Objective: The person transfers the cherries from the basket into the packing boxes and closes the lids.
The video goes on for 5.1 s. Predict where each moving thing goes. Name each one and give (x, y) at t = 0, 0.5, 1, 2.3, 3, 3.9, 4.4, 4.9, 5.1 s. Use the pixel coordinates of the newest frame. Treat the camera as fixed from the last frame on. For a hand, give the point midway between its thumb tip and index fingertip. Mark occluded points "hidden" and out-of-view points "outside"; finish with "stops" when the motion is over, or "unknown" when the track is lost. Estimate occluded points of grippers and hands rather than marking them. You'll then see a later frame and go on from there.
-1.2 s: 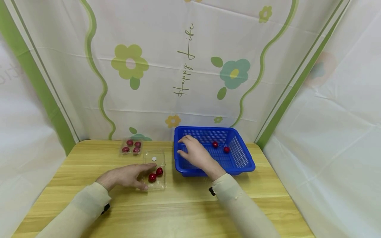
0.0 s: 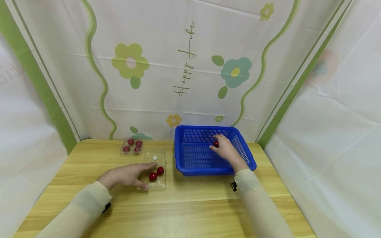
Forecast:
red cherry: (227, 149) (227, 149) (227, 149) (220, 152) (209, 151) (192, 152) (180, 153) (168, 161) (163, 165)
right hand: (212, 142) (221, 145) (223, 148) (218, 156) (206, 154) (188, 155) (176, 156) (165, 164) (161, 168)

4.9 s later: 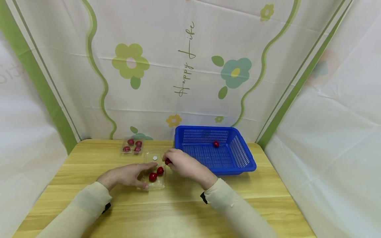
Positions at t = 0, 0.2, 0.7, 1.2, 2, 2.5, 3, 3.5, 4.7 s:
red cherry: (168, 161) (163, 165) (162, 174) (161, 183) stops
right hand: (165, 164) (161, 168) (156, 179) (157, 177) (177, 154) (192, 147) (203, 141) (210, 140) (213, 149)

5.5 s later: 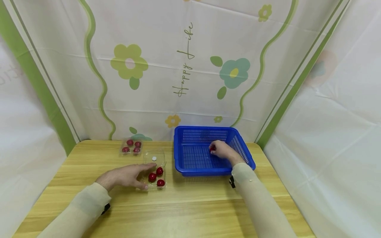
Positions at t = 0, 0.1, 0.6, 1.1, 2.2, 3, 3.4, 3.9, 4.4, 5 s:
clear plastic clamshell box: (155, 175) (155, 175) (155, 175) (155, 175) (155, 175) (155, 175) (155, 175) (153, 175) (150, 179) (148, 181)
red cherry: (152, 177) (152, 177) (152, 177) (152, 177) (152, 177) (152, 177) (152, 177) (152, 177) (147, 181) (145, 184)
red cherry: (160, 171) (160, 171) (160, 171) (160, 171) (160, 171) (160, 171) (158, 173) (157, 174) (155, 176) (154, 178)
red cherry: (161, 183) (161, 183) (161, 183) (161, 183) (161, 183) (161, 183) (161, 183) (161, 183) (155, 188) (154, 191)
red cherry: (213, 148) (211, 148) (204, 147) (197, 147) (175, 151) (160, 164) (156, 172) (149, 183) (142, 188) (140, 191)
left hand: (151, 178) (151, 178) (152, 178) (152, 178) (151, 178) (152, 178) (151, 178) (151, 178) (148, 183) (145, 186)
right hand: (211, 152) (209, 152) (200, 150) (192, 150) (172, 154) (156, 168) (153, 175) (151, 176) (153, 181) (152, 190)

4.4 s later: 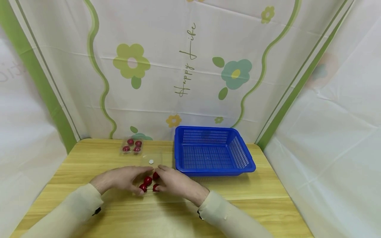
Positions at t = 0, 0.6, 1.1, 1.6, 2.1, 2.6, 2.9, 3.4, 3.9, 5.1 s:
red cherry: (155, 176) (155, 177) (154, 179) (157, 180) (158, 179) (158, 180) (158, 179) (158, 177) (158, 175) (155, 168)
red cherry: (155, 188) (154, 191) (155, 191) (158, 192) (159, 190) (159, 191) (159, 190) (159, 188) (160, 185) (154, 178)
red cherry: (143, 188) (140, 190) (142, 191) (145, 192) (146, 190) (146, 191) (145, 191) (146, 189) (147, 186) (143, 177)
left hand: (148, 183) (145, 186) (145, 170) (150, 156) (153, 154) (151, 153) (150, 151) (148, 151) (147, 163) (144, 177)
right hand: (154, 181) (152, 189) (154, 190) (157, 191) (159, 190) (159, 190) (159, 190) (159, 187) (161, 182) (159, 183)

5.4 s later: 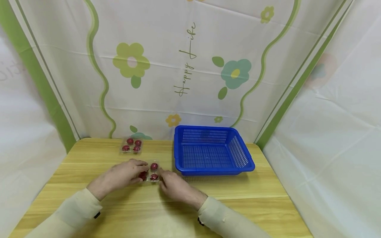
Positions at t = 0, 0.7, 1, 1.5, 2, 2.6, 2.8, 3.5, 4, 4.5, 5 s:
left hand: (145, 177) (145, 177) (145, 176) (145, 178) (142, 174) (138, 170) stops
right hand: (157, 180) (158, 172) (158, 172) (157, 171) (159, 172) stops

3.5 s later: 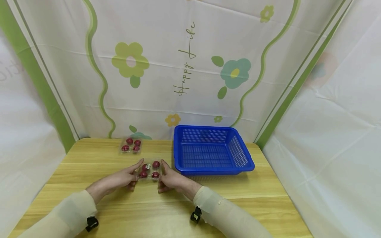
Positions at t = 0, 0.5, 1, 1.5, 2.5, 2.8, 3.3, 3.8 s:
clear plastic clamshell box: (150, 171) (150, 170) (150, 169) (150, 170) (149, 170) (147, 171) (131, 168) (125, 164)
red cherry: (156, 165) (157, 164) (156, 164) (156, 165) (155, 164) (153, 164) (139, 162) (133, 159)
red cherry: (155, 175) (156, 174) (156, 174) (156, 175) (153, 174) (150, 175) (137, 172) (129, 168)
left hand: (138, 169) (138, 170) (137, 169) (136, 171) (143, 169) (149, 174) (136, 171) (129, 167)
right hand: (159, 171) (159, 169) (160, 170) (160, 171) (157, 171) (153, 173) (151, 177) (151, 176)

